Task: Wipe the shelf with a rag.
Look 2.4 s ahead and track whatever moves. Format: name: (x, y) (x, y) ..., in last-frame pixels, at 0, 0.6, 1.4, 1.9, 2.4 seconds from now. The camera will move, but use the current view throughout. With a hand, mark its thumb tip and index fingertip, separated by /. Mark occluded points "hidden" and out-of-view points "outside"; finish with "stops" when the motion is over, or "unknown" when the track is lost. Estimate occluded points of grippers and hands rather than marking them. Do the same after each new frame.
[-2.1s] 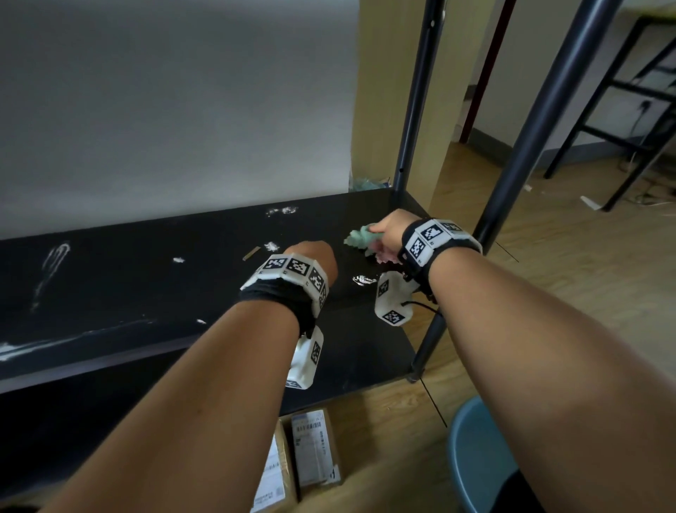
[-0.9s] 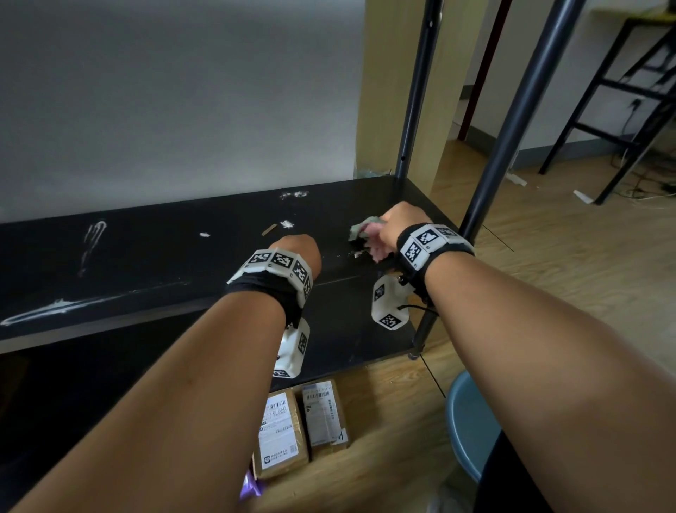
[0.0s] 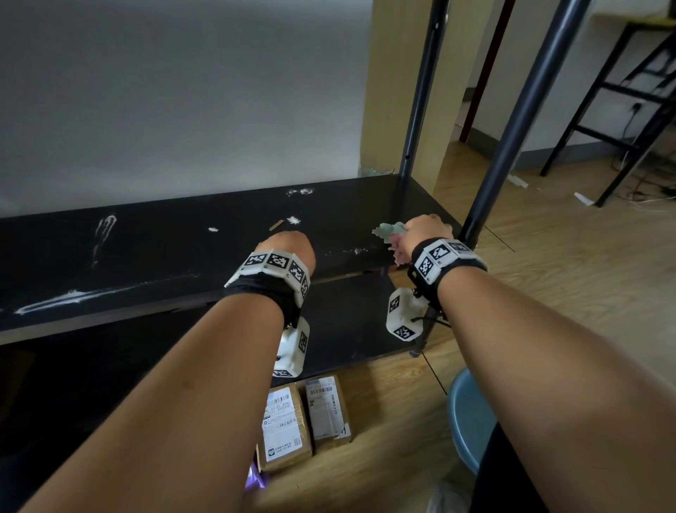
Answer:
green and pink rag: (393, 238) (340, 241) (359, 237) (352, 253) (311, 231)
left hand: (294, 264)/(291, 260) (266, 256)/(265, 250) (281, 262)/(282, 258) (284, 259)/(285, 240) (257, 241)/(254, 239)
right hand: (392, 239)/(409, 236) (345, 238)/(353, 235) (363, 236)/(367, 239) (353, 255)/(367, 252) (311, 218)/(322, 224)

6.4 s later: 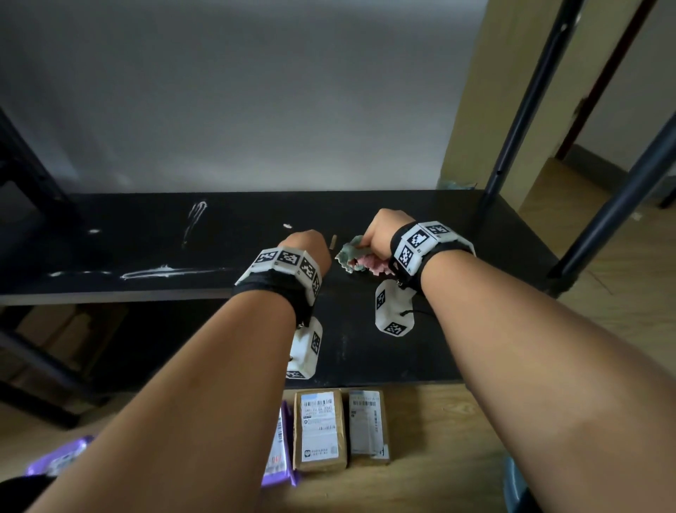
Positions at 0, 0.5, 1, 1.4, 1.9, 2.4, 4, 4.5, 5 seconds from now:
green and pink rag: (360, 257) (378, 255) (407, 270) (358, 278) (286, 263) (326, 235) (280, 233) (287, 256) (361, 276)
small tan stick: (333, 242) (333, 242) (333, 242) (333, 242) hidden hidden (271, 251) (267, 270) hidden
left hand: (310, 256)/(312, 251) (307, 269)/(310, 262) (306, 283)/(314, 275) (287, 287)/(291, 275) (231, 284)/(236, 272) (233, 270)/(239, 254) (238, 266)/(240, 264) (230, 271)/(237, 266) (260, 282)/(265, 274)
right hand: (360, 249)/(363, 251) (384, 261)/(390, 260) (403, 266)/(419, 269) (367, 281)/(374, 283) (293, 252)/(304, 267) (326, 230)/(345, 236) (276, 230)/(296, 233) (292, 245)/(297, 257) (363, 280)/(370, 277)

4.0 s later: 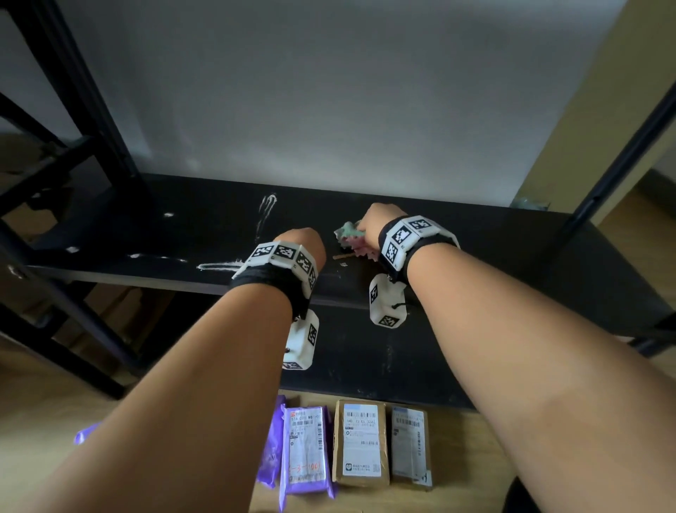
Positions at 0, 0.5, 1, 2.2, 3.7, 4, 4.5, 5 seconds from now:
green and pink rag: (355, 239) (366, 266) (447, 298) (407, 293) (379, 238) (358, 240) (383, 234) (345, 241)
small tan stick: (343, 256) (344, 278) hidden (344, 279) stops
left hand: (307, 267)/(307, 264) (307, 274)/(310, 269) (336, 290)/(338, 281) (309, 291)/(311, 276) (307, 277)/(309, 263) (308, 270)/(304, 264) (307, 264)/(300, 263) (305, 256)/(299, 254)
right hand: (352, 235)/(370, 240) (374, 255)/(377, 268) (450, 304)/(457, 301) (419, 308)/(426, 285) (384, 249)/(401, 244) (356, 242)/(371, 242) (381, 238)/(392, 235) (345, 232)/(349, 229)

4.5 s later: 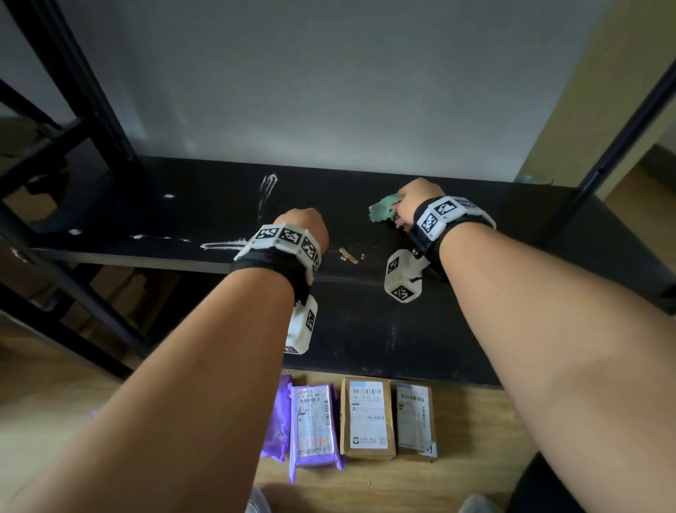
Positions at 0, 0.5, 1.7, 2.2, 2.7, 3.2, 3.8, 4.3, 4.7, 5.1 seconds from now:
green and pink rag: (387, 210) (348, 219) hidden hidden (316, 180) (285, 196) (280, 178) (272, 199) (296, 192) (274, 179)
left hand: (311, 242)/(304, 242) (308, 233)/(303, 233) (288, 202)/(292, 204) unknown
right hand: (385, 214)/(396, 212) (348, 209)/(352, 207) unknown

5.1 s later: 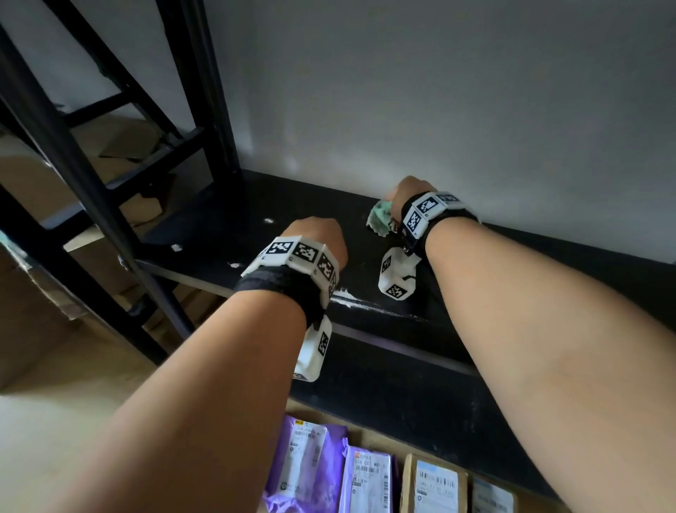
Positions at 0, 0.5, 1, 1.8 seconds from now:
green and pink rag: (381, 218) (359, 239) (364, 265) (331, 207)
left hand: (330, 251)/(323, 253) (327, 253)/(315, 252) (295, 281)/(305, 253) (235, 245)/(237, 231)
right hand: (391, 209)/(397, 217) (345, 227)/(354, 222) (372, 253)/(357, 245) (339, 207)/(348, 205)

